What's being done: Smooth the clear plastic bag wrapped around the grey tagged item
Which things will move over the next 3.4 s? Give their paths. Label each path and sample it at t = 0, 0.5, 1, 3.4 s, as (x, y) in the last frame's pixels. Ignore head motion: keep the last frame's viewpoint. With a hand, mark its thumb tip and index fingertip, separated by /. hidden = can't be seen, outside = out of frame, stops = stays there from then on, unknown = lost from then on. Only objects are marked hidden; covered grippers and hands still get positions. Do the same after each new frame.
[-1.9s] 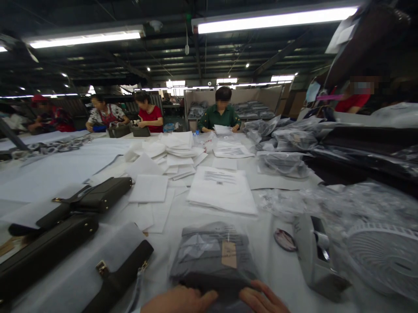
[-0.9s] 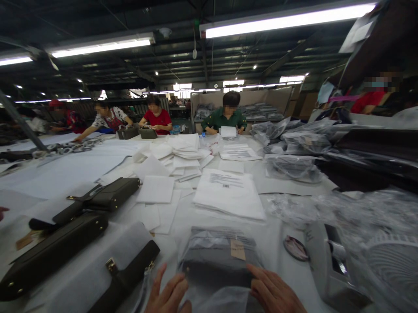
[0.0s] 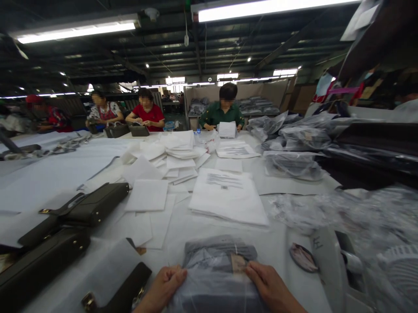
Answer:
left hand: (184, 269)/(172, 283) (178, 277)/(165, 294) outside/(252, 300) (228, 295)/(240, 282)
right hand: (244, 265)/(254, 282) (239, 281)/(249, 288) (240, 272)/(245, 283) (263, 301)/(270, 289)

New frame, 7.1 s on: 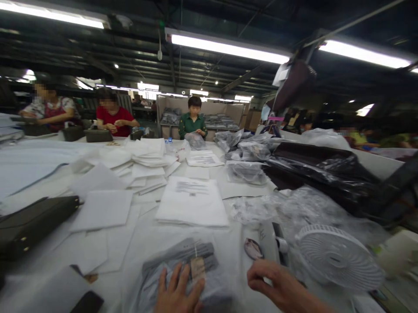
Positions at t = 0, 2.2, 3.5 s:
right hand: (247, 278)/(251, 286) (163, 312)/(166, 300) (162, 286)/(166, 279)

